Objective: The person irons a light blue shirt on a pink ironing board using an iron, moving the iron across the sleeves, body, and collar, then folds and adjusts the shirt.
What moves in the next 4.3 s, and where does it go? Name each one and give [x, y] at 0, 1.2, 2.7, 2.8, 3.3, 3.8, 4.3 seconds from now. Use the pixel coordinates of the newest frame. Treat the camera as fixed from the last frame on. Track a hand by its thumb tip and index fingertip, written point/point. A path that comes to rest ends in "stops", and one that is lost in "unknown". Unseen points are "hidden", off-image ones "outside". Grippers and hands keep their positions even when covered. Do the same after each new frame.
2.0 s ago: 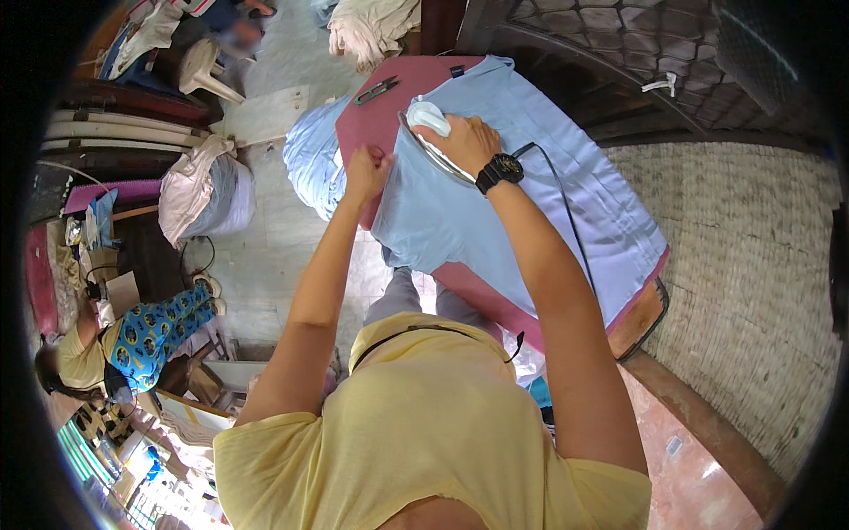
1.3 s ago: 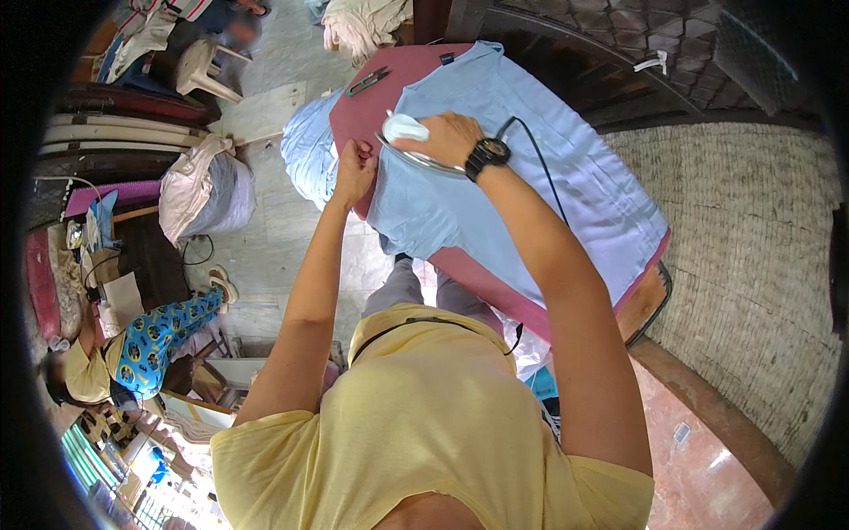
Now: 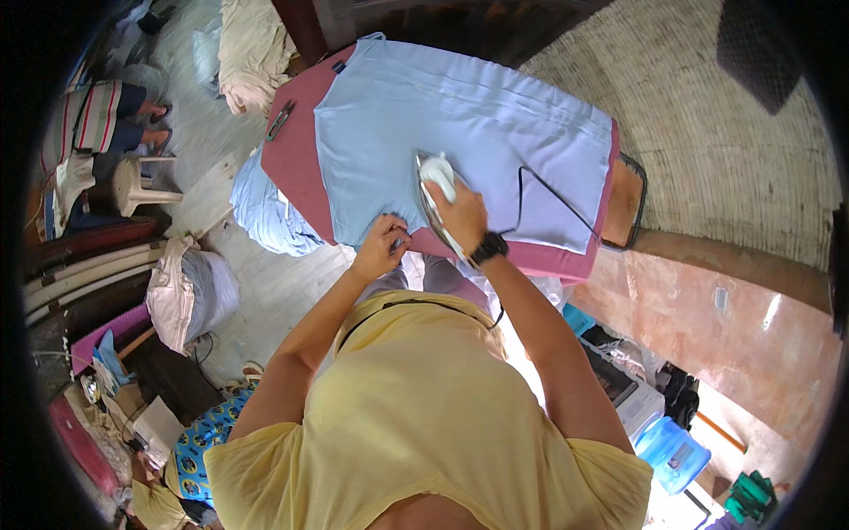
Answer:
light blue shirt: [458, 139] [473, 143] [451, 150] [445, 149] [458, 153] [469, 148] [462, 175]
white electric iron: [444, 201] [566, 168] [628, 206] [625, 205] [635, 208] stops
left hand: [405, 245]/[405, 239] [410, 170]/[405, 145] [300, 177]/[293, 187] [295, 179]/[289, 190] [318, 190]/[318, 194] [328, 181]/[330, 194] [293, 230]/[292, 226]
right hand: [426, 184]/[443, 188] [557, 159]/[559, 159] [637, 183]/[627, 193] [634, 183]/[627, 194] [627, 202]/[645, 206] [584, 228]/[584, 234] [589, 282]/[602, 276]

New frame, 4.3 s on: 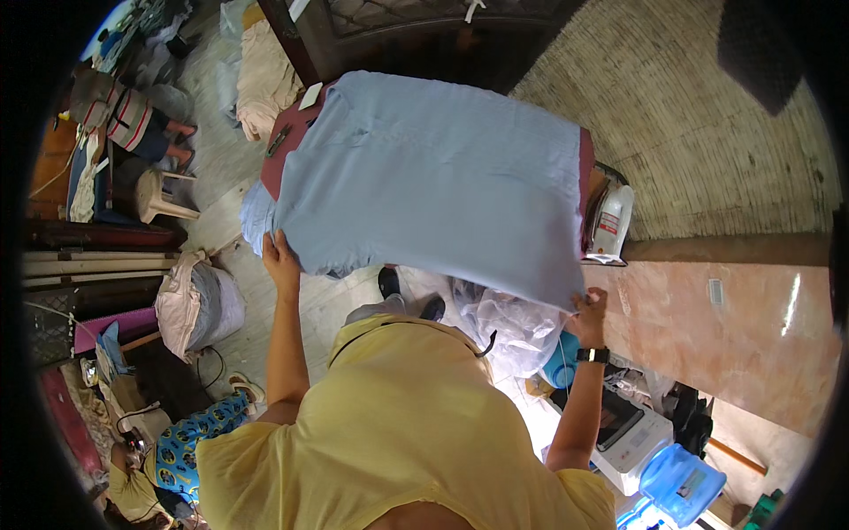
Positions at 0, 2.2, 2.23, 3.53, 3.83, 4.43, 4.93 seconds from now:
light blue shirt: [431, 185] [449, 183] [450, 182] [506, 192] [519, 198] [460, 175] [442, 184]
left hand: [282, 231]/[283, 230] [391, 98]/[391, 90] [392, 96]/[393, 89] [552, 100]/[553, 95] [569, 105]/[572, 95] [560, 176]/[573, 165] [465, 238]/[471, 226]
right hand: [573, 295]/[588, 289] [588, 203]/[594, 198] [595, 198]/[602, 194] [502, 331]/[504, 333] [514, 350]/[513, 352] [562, 214]/[577, 207] [573, 156]/[580, 151]

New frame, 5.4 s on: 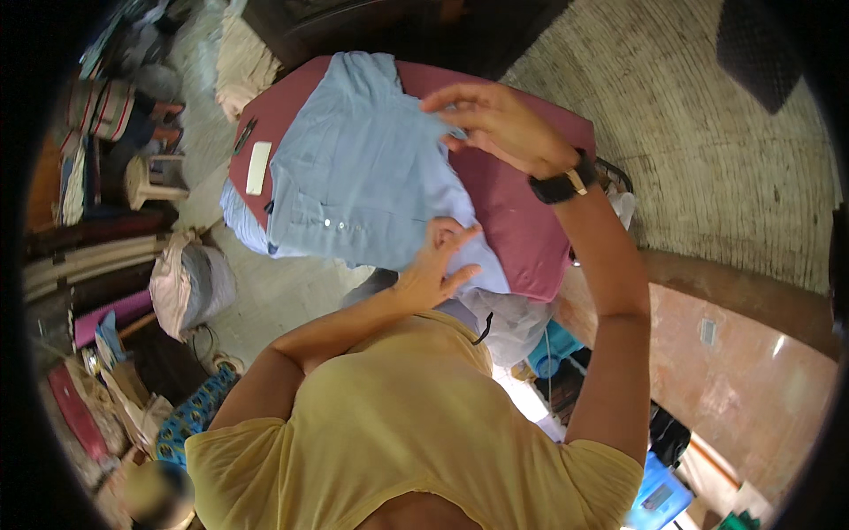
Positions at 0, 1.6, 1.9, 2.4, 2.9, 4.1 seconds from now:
light blue shirt: [378, 179] [373, 181] [341, 225] [180, 255] [102, 324] [419, 191]
left hand: [476, 270]/[475, 228] [351, 273]/[347, 272] [203, 353]/[192, 349] unknown
right hand: [444, 117]/[424, 110] [528, 23]/[514, 14] outside unknown

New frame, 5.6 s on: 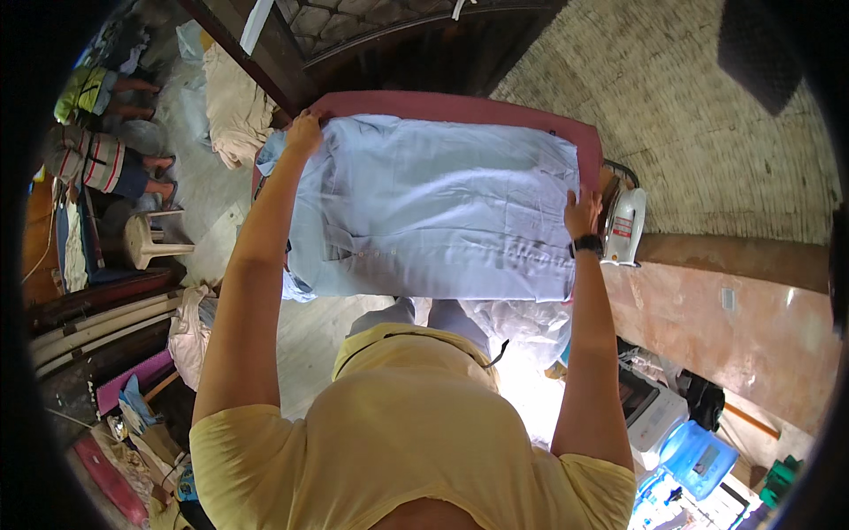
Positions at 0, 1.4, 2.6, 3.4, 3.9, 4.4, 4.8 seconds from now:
light blue shirt: [431, 205] [443, 206] [449, 204] [479, 218] [485, 216] [471, 203] [453, 201]
left hand: [316, 129]/[321, 113] [446, 132]/[449, 127] [393, 111]/[382, 110] [566, 151]/[564, 141] [566, 147]/[567, 139] [466, 132]/[458, 121] [406, 114]/[394, 108]
right hand: [569, 194]/[584, 185] [465, 145]/[465, 135] [561, 147]/[569, 143] [564, 254]/[572, 255] [570, 253]/[586, 252] [540, 180]/[553, 158] [546, 153]/[557, 140]

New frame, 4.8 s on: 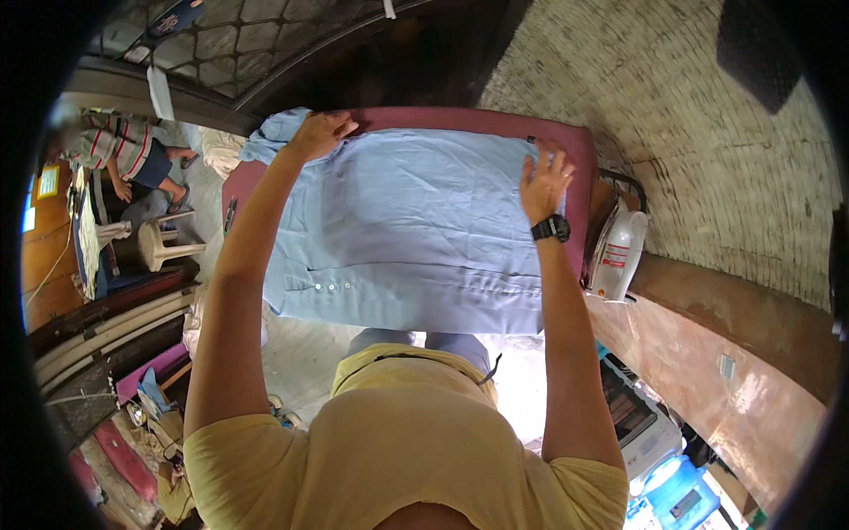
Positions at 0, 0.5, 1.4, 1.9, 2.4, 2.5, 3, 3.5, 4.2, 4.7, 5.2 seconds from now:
light blue shirt: [411, 225] [413, 224] [420, 225] [411, 226] [401, 214] [404, 213] [413, 204] [448, 238] [445, 235] [430, 221] [404, 212]
white electric iron: [616, 252] [616, 252] [616, 252] [616, 252] [616, 252] [616, 252] [616, 252] [625, 244] [560, 225] [571, 190] [566, 185]
left hand: [358, 131]/[347, 124] [341, 129]/[337, 126] [358, 139]/[351, 128] [359, 132]/[354, 124] [508, 188]/[527, 169] [541, 195]/[554, 172] [555, 183]/[559, 162] [554, 150]/[552, 137] [555, 152]/[549, 134] [494, 115]/[491, 102] [509, 208]/[515, 172]
right hand: [524, 163]/[538, 145] [547, 158]/[556, 148] [550, 161]/[564, 151] [559, 152]/[564, 143] [559, 149]/[568, 142] [560, 152]/[571, 145] [551, 245]/[561, 245] [624, 240]/[639, 252] [548, 212]/[568, 219] [560, 164]/[579, 190] [563, 158]/[579, 177]

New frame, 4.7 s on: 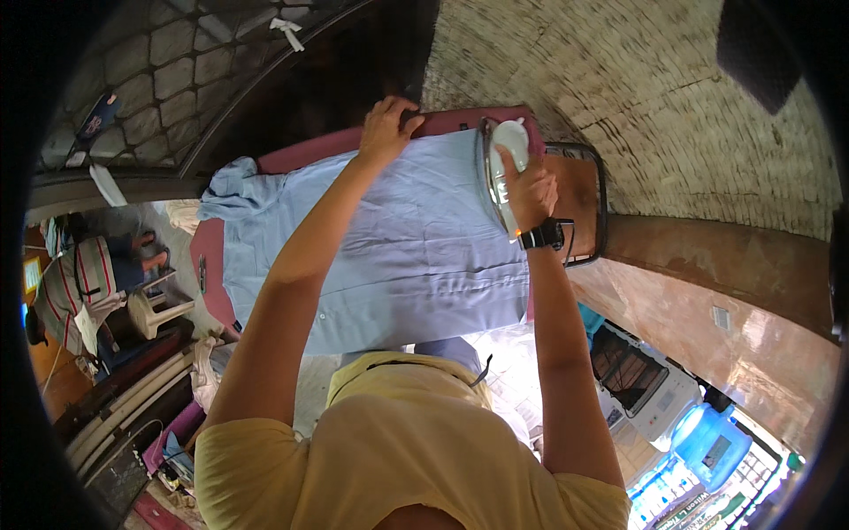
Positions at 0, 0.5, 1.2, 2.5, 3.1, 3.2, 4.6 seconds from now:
light blue shirt: [385, 238] [358, 236] [352, 235] [365, 247] [356, 248] [357, 248] [341, 268]
white electric iron: [511, 175] [507, 170] [513, 188] [320, 173] [321, 183] [324, 189] [233, 262]
left hand: [423, 118]/[417, 105] [459, 205]/[456, 168] [450, 173]/[449, 153] [287, 166]/[274, 165] [239, 230]/[228, 231] [240, 233]/[229, 234] [237, 265]/[230, 270]
right hand: [498, 150]/[525, 170] [500, 142]/[523, 156] [505, 168]/[523, 176] [310, 182]/[341, 154] [319, 186]/[338, 162] [324, 193]/[341, 168] [226, 260]/[250, 230]

